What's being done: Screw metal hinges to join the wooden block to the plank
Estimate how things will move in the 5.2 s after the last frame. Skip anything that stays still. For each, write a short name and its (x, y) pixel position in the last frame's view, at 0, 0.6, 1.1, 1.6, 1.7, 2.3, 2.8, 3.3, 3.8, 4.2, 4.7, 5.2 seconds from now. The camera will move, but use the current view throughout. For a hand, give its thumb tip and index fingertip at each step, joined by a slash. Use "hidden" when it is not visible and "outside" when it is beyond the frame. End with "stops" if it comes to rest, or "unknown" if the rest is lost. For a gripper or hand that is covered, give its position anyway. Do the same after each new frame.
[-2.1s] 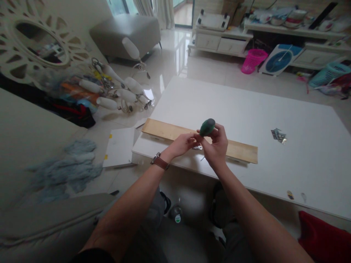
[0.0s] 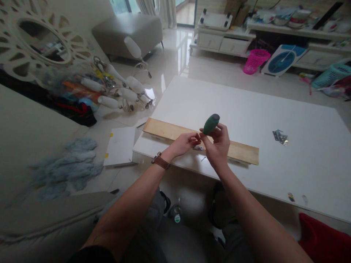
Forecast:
green-handled screwdriver: (210, 126) (211, 127) (211, 127) (211, 127) (210, 127) (210, 125) (217, 122) (218, 122) (203, 136) (197, 140) (196, 141) (193, 144)
small metal hinge: (199, 148) (199, 148) (199, 148) (199, 148) (199, 148) (199, 148) (200, 147) (199, 148) (195, 147) (191, 146) hidden hidden
left hand: (202, 142)/(202, 143) (201, 142)/(202, 143) (201, 142)/(202, 143) (201, 143)/(201, 143) (201, 142)/(201, 143) (201, 142)/(202, 142) (195, 146)/(198, 147) (196, 147)/(196, 146) (192, 148)/(198, 145) (194, 147)/(196, 142) (193, 147)/(196, 137) (193, 146)/(197, 146)
right hand: (200, 134)/(210, 125) (200, 134)/(209, 126) (201, 134)/(209, 125) (201, 134)/(209, 125) (199, 135)/(210, 125) (200, 134)/(210, 124) (211, 131)/(220, 121) (214, 131)/(221, 121) (197, 140)/(200, 141) (196, 145)/(194, 144) (194, 144)/(196, 146) (197, 146)/(194, 144)

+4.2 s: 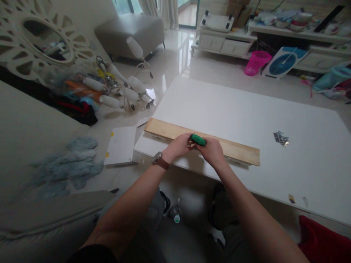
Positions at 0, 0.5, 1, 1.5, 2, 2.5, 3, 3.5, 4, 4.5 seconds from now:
green-handled screwdriver: (198, 140) (197, 142) (194, 144) (193, 144) (193, 144) (194, 145) (194, 144) (200, 141) (206, 138) (222, 161)
small metal hinge: (191, 146) hidden hidden hidden hidden hidden hidden (193, 146) (196, 161) hidden
left hand: (195, 147)/(197, 142) (194, 147)/(197, 137) (194, 147)/(197, 146) (195, 147)/(197, 147) (195, 147)/(197, 147) (194, 147)/(197, 146) (194, 147)/(198, 146) (193, 147)/(197, 144) (193, 149)/(199, 145) (196, 152)/(199, 153)
right hand: (196, 145)/(195, 144) (195, 144)/(197, 146) (198, 147)/(195, 145) (199, 147)/(194, 144) (200, 147)/(194, 144) (200, 147)/(194, 143) (201, 146)/(195, 143) (201, 146)/(199, 145) (205, 144)/(203, 142) (226, 164)/(223, 163)

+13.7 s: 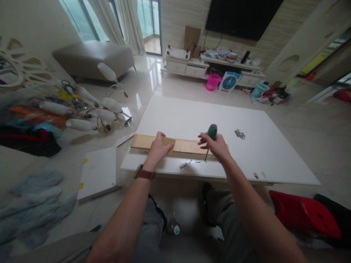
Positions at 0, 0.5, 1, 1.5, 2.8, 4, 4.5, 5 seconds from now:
green-handled screwdriver: (211, 135) (207, 141) (199, 144) (197, 143) (214, 137) (210, 134) (216, 136) (215, 135)
small wooden block: (169, 143) (169, 142) (174, 143) (171, 144) (186, 158) hidden (168, 146) (160, 141)
left hand: (173, 144)/(166, 138) (168, 143)/(168, 133) (174, 142)/(175, 140) (171, 142)/(173, 142) (194, 163)/(190, 159) (190, 156)/(187, 162) (167, 149)/(170, 145) (162, 143)/(161, 138)
right hand: (200, 134)/(199, 139) (198, 139)/(201, 142) (193, 145)/(200, 149) (192, 145)/(196, 148) (207, 133)/(210, 136) (204, 128)/(205, 131) (216, 125)/(216, 132) (214, 126)/(215, 131)

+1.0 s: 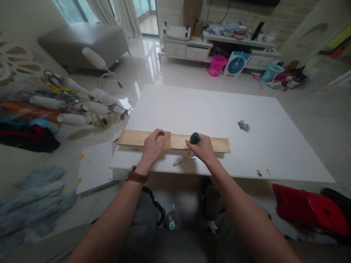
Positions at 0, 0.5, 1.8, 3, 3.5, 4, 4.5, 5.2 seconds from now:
green-handled screwdriver: (194, 140) (192, 139) (211, 132) (206, 129) (213, 130) (212, 129) (215, 129) (215, 127)
small metal hinge: (177, 162) (177, 162) (177, 162) (177, 162) (177, 162) (177, 162) (178, 162) (170, 147)
small wooden block: (165, 140) (162, 140) (179, 156) hidden (159, 142) (151, 137) stops
left hand: (165, 138)/(166, 136) (161, 138)/(164, 138) (187, 161)/(184, 156) (183, 154)/(180, 160) (157, 146)/(161, 141) (153, 139)/(152, 133) (173, 162)/(174, 166) (169, 147)/(168, 149)
right hand: (187, 141)/(194, 145) (186, 141)/(191, 145) (202, 127)/(207, 131) (198, 121)/(201, 125) (213, 117)/(213, 126) (211, 119)/(212, 124) (214, 119)/(215, 125) (215, 117)/(215, 125)

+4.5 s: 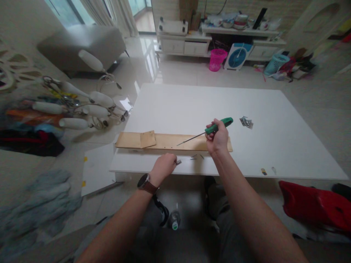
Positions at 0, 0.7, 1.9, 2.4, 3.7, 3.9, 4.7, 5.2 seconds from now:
green-handled screwdriver: (214, 128) (214, 126) (206, 125) (207, 125) (201, 124) (195, 126) (183, 131) (180, 131)
small metal hinge: (178, 162) (169, 148) stops
left hand: (173, 163)/(174, 166) (168, 148)/(167, 150) (165, 153)/(172, 151) (166, 150)/(171, 149) (169, 152)/(172, 150) stops
right hand: (213, 117)/(214, 124) (214, 115)/(215, 123) (204, 117)/(208, 121) (205, 118)/(209, 122) (195, 119)/(199, 123) (187, 123)/(191, 125) (171, 135)/(177, 131) (170, 136)/(176, 133)

